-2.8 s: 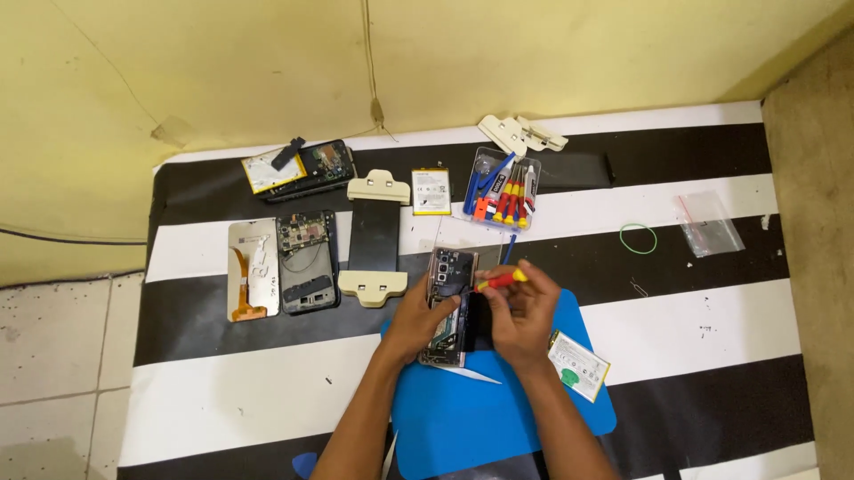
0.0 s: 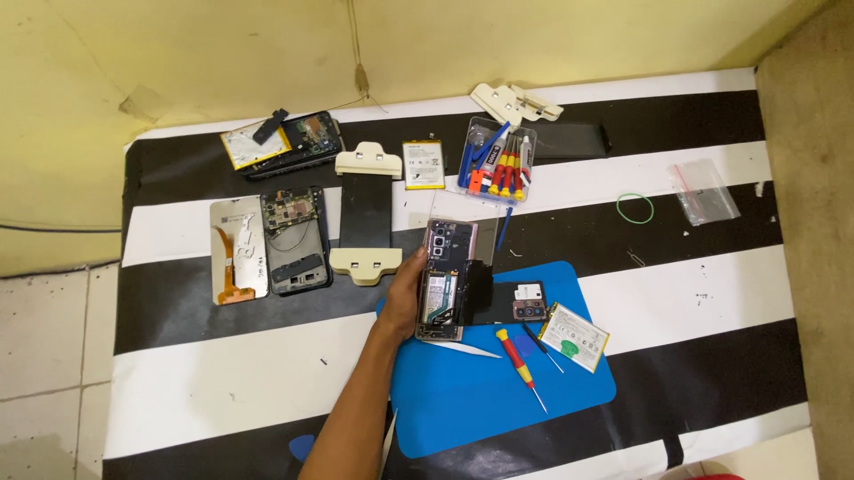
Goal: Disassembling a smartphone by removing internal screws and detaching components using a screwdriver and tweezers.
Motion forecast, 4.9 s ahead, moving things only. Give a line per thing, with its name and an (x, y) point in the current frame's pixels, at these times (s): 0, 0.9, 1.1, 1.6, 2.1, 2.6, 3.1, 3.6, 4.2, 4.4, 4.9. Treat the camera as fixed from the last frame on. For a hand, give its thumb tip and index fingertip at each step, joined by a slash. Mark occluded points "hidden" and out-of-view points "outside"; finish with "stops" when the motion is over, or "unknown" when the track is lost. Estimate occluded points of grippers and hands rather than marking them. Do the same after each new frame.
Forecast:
red and yellow screwdriver: (518, 363) (543, 259) (508, 245) (508, 255) (499, 255) (498, 256) (487, 263) (485, 260) (492, 259) stops
left hand: (425, 252)/(453, 246) (441, 274)/(445, 235) (452, 279)/(451, 241) stops

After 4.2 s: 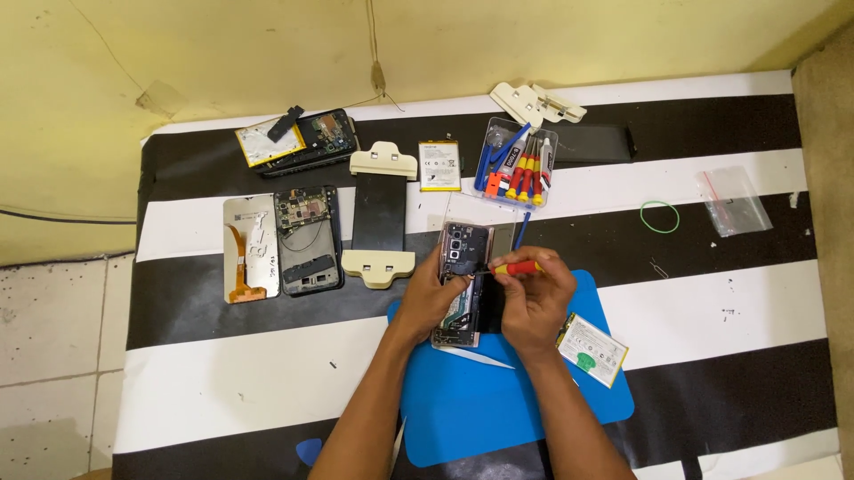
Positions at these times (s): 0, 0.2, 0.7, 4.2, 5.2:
left hand: (470, 281)/(473, 254) (470, 281)/(474, 254) (470, 285)/(474, 257) (442, 264)/(465, 247) (441, 250)/(475, 250)
right hand: (508, 271)/(544, 250) (498, 272)/(543, 246) (501, 270)/(553, 243) outside (500, 266)/(541, 243)

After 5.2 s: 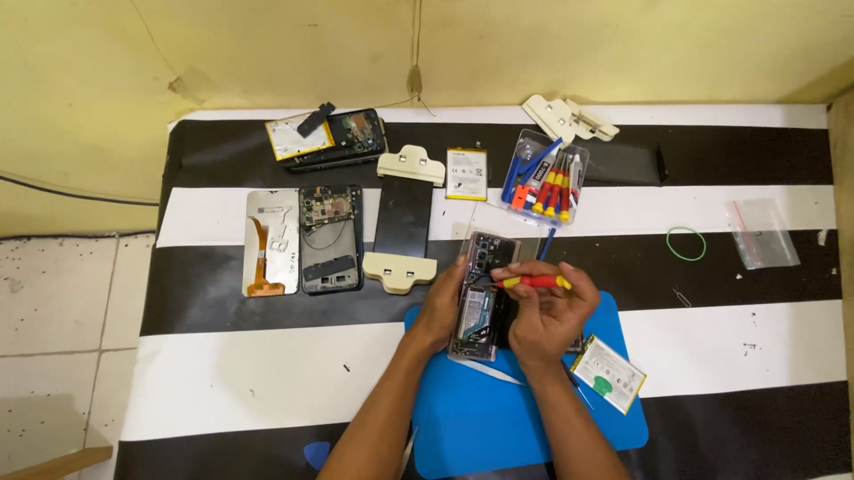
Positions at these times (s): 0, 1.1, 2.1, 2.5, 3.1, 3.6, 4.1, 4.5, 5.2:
red and yellow screwdriver: (528, 281) (524, 279) (509, 279) (509, 278) (508, 281) (514, 280) (511, 281) stops
left hand: (466, 260)/(499, 261) (470, 265)/(502, 258) (477, 260)/(491, 246) (478, 260)/(494, 243) (476, 263)/(493, 249) (475, 264)/(492, 249) (478, 262)/(489, 247) (484, 258)/(486, 245) (477, 261)/(489, 244)
right hand: (525, 281)/(570, 261) (517, 276)/(557, 263) (504, 282)/(528, 263) (508, 281)/(531, 259) (502, 284)/(535, 262) (510, 283)/(543, 262) (495, 285)/(539, 264) (502, 284)/(541, 262) (492, 284)/(534, 260)

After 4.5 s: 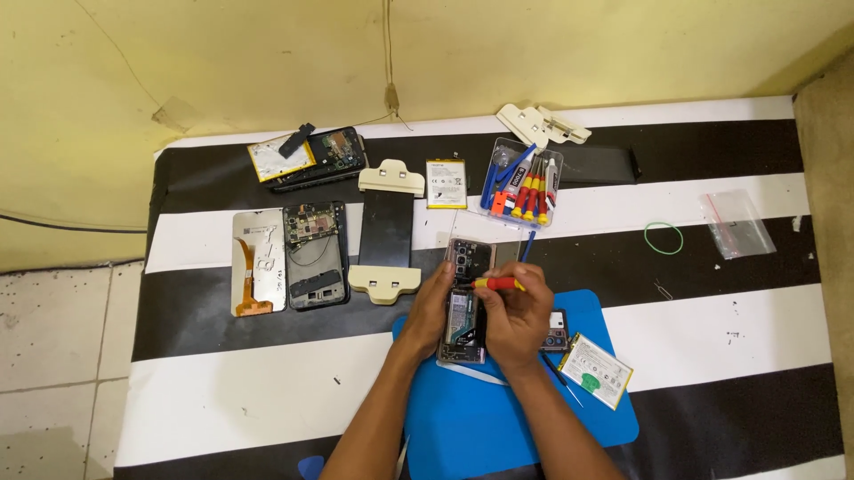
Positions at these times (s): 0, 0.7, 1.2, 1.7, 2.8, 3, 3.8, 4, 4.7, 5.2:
red and yellow screwdriver: (494, 283) (488, 280) (492, 279) (490, 282) (497, 278) (500, 275) (526, 269) (527, 261) (545, 262) (534, 262)
left hand: (462, 262)/(468, 250) (457, 266)/(471, 249) (459, 265)/(472, 249) (456, 265)/(471, 248) (459, 266)/(475, 251) (459, 267)/(475, 251) (457, 269)/(474, 256) (457, 270)/(475, 256) (472, 291)/(471, 256) (478, 295)/(484, 275)
right hand: (484, 287)/(519, 263) (474, 287)/(511, 261) (481, 284)/(515, 258) (484, 286)/(509, 260) (486, 283)/(516, 258) (488, 284)/(520, 257) (504, 274)/(562, 234) (508, 277)/(554, 229) (525, 269)/(542, 258) (515, 265)/(530, 254)

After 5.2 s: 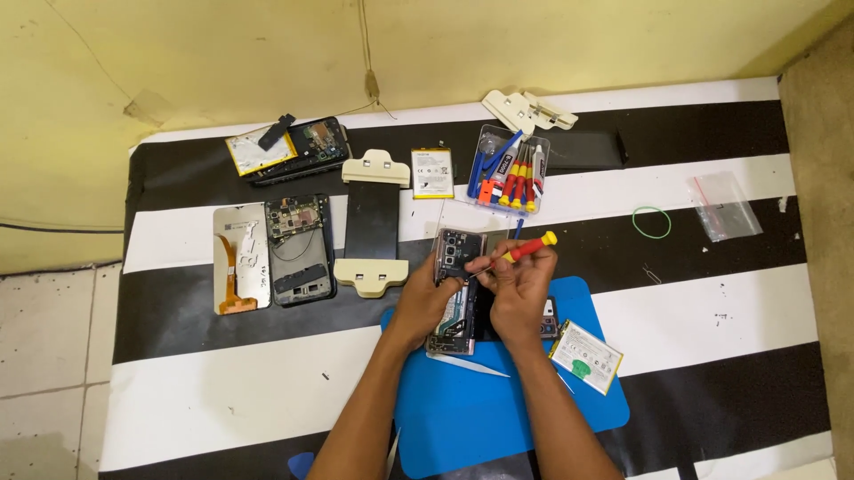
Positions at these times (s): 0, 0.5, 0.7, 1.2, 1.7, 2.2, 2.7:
red and yellow screwdriver: (522, 251) (522, 249) (511, 258) (503, 260) (502, 265) (503, 268) (509, 262)
right hand: (503, 253)/(518, 242) (503, 254)/(515, 243) (497, 261)/(507, 249) (497, 270)/(532, 233) (501, 272)/(537, 244) (496, 276)/(535, 249) (500, 272)/(549, 239)

